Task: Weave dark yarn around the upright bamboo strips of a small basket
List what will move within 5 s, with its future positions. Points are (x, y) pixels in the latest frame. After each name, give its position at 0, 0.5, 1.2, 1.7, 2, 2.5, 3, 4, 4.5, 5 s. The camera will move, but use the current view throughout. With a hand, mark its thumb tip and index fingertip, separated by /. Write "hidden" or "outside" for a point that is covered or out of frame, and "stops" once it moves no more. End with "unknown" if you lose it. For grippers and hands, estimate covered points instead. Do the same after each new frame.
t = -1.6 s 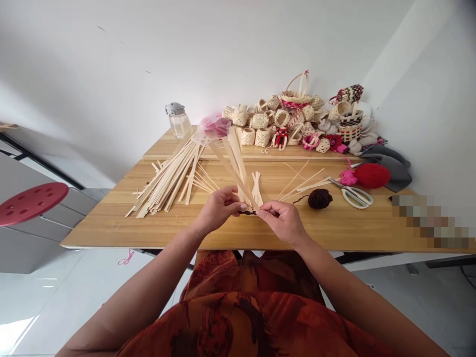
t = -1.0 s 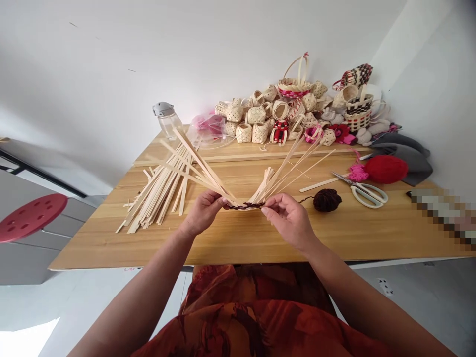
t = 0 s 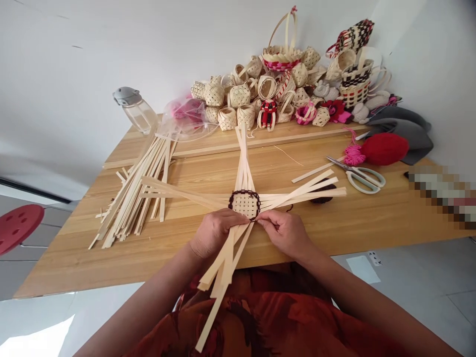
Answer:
small bamboo basket base with long strips: (245, 205) (240, 203) (242, 201) (242, 204) (239, 207) (234, 206) (224, 198) (177, 175) (205, 194) (217, 199)
left hand: (245, 234)/(251, 224) (232, 210)/(231, 199) (237, 207)/(241, 194) (233, 212)/(235, 202) (239, 218)/(237, 203) (237, 217)/(241, 202) (223, 209)/(245, 194) (199, 200)/(215, 175) (218, 206)/(228, 198) (220, 206)/(227, 204)
right hand: (261, 220)/(255, 220) (260, 216)/(259, 213) (256, 198)/(263, 208) (251, 200)/(254, 202) (249, 206)/(252, 211) (247, 207)/(251, 213) (247, 208)/(247, 201) (264, 208)/(261, 208) (273, 193)/(274, 195) (267, 202)/(269, 201)

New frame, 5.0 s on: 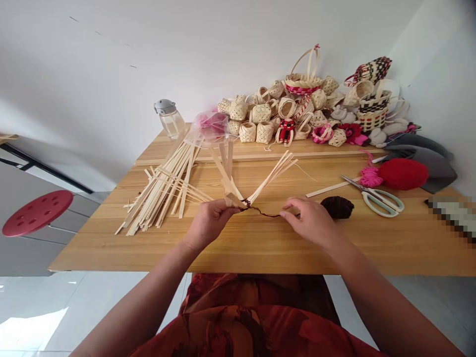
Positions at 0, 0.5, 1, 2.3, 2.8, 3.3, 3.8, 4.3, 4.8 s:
small bamboo basket base with long strips: (236, 202) (241, 210) (246, 213) (249, 216) (250, 212) (250, 213) (252, 214) (265, 209) (257, 211)
left hand: (238, 209)/(244, 208) (238, 216)/(242, 212) (241, 219)/(247, 216) (236, 213)/(244, 217) (231, 211)/(238, 215) (234, 214)/(237, 216) (243, 215)/(244, 211) (229, 208)/(231, 214) (253, 230)/(260, 233)
right hand: (281, 211)/(283, 211) (256, 214)/(252, 211) (259, 220)/(255, 218) (260, 217)/(261, 221) (262, 217)/(264, 220) (264, 218)/(264, 220) (265, 218)/(265, 220) (277, 210)/(277, 211) (270, 213)/(271, 216)

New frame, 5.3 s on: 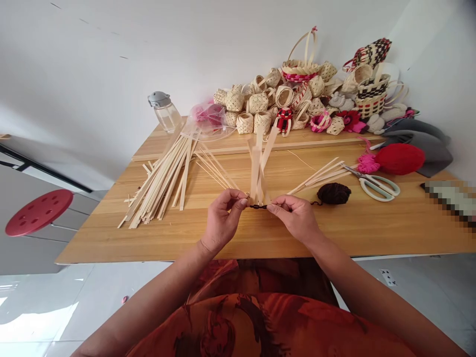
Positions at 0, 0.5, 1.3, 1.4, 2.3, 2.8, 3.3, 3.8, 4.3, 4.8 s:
small bamboo basket base with long strips: (257, 202) (256, 205) (254, 204) (255, 204) (252, 202) (253, 203) (253, 200) (253, 201) (243, 198) (254, 198)
left hand: (246, 200)/(245, 200) (249, 206)/(253, 209) (250, 202)/(254, 206) (252, 202)/(254, 204) (255, 200)/(252, 200) (256, 200)/(255, 200) (249, 201)/(252, 201) (250, 202)/(247, 204) (235, 195)/(227, 187) (217, 180)/(206, 165)
right hand: (267, 206)/(269, 208) (266, 210)/(267, 212) (270, 206)/(261, 202) (267, 200)/(262, 201) (256, 199)/(257, 207) (257, 205)/(262, 210) (273, 197)/(269, 202) (270, 201)/(267, 204) (269, 203)/(272, 199) (272, 198)/(274, 202)

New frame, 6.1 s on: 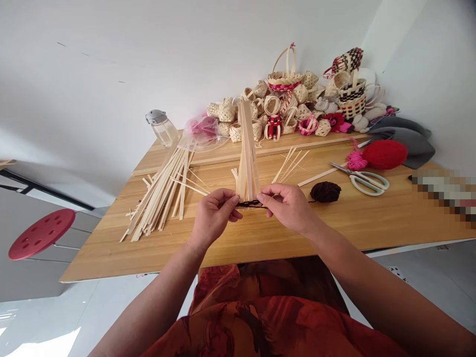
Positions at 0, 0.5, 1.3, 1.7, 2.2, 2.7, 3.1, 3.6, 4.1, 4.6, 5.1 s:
small bamboo basket base with long strips: (250, 200) (251, 201) (257, 206) (260, 199) (253, 191) (215, 180) (208, 182) (234, 195) (237, 198) (240, 203) (237, 201)
ball of dark brown yarn: (325, 192) (325, 192) (325, 192) (325, 192) (325, 192) (325, 192) (314, 187) (319, 183) stops
left hand: (243, 197)/(238, 198) (244, 200)/(240, 195) (258, 220)/(266, 201) (252, 212)/(271, 199) (251, 199)/(271, 183) (232, 196)/(240, 191) (225, 193)/(229, 189) (228, 207)/(244, 199) (236, 207)/(242, 205) (234, 204)/(240, 205) (223, 196)/(223, 197)
right hand: (257, 196)/(259, 201) (258, 198)/(262, 195) (264, 198)/(260, 196) (271, 198)/(261, 188) (279, 199)/(274, 184) (275, 212)/(269, 209) (280, 200)/(278, 203) (287, 187)/(287, 190) (273, 199)/(273, 193) (259, 201)/(258, 205) (262, 199)/(263, 193)

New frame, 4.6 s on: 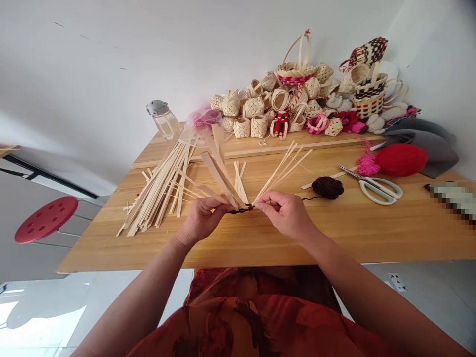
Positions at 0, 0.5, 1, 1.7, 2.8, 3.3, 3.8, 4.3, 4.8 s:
small bamboo basket base with long strips: (239, 205) (236, 204) (245, 201) (245, 205) (248, 209) (241, 212) (239, 206) (205, 176) (214, 191)
left hand: (233, 207)/(240, 208) (221, 198)/(222, 199) (208, 191)/(193, 176) (235, 203)/(236, 196) (252, 214)/(258, 201) (248, 217)/(254, 205) (254, 224)/(266, 202) (220, 200)/(237, 184) (224, 205)/(238, 197)
right hand: (259, 205)/(259, 208) (264, 203)/(264, 196) (264, 199)/(269, 208) (254, 198)/(260, 207) (257, 205)/(257, 207) (261, 209)/(256, 203) (262, 218)/(249, 195) (278, 212)/(274, 203) (286, 193)/(288, 197)

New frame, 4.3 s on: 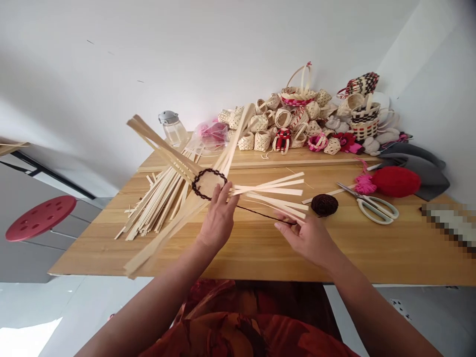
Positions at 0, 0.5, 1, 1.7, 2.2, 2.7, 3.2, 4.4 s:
small bamboo basket base with long strips: (210, 184) (216, 199) (234, 209) (243, 215) (248, 225) (253, 226) (254, 226) (249, 223)
left hand: (222, 208)/(239, 194) (226, 214)/(239, 207) (233, 211)/(239, 210) (239, 212)/(232, 198) (249, 238)/(254, 226) (254, 241)/(260, 235) (253, 239)/(256, 243) (242, 218)/(243, 222)
right hand: (278, 224)/(274, 215) (286, 206)/(288, 210) (286, 217)/(287, 216) (256, 217)/(257, 220) (258, 227)/(259, 233) (255, 236)/(255, 240) (261, 243)/(251, 242) (263, 235)/(258, 233)

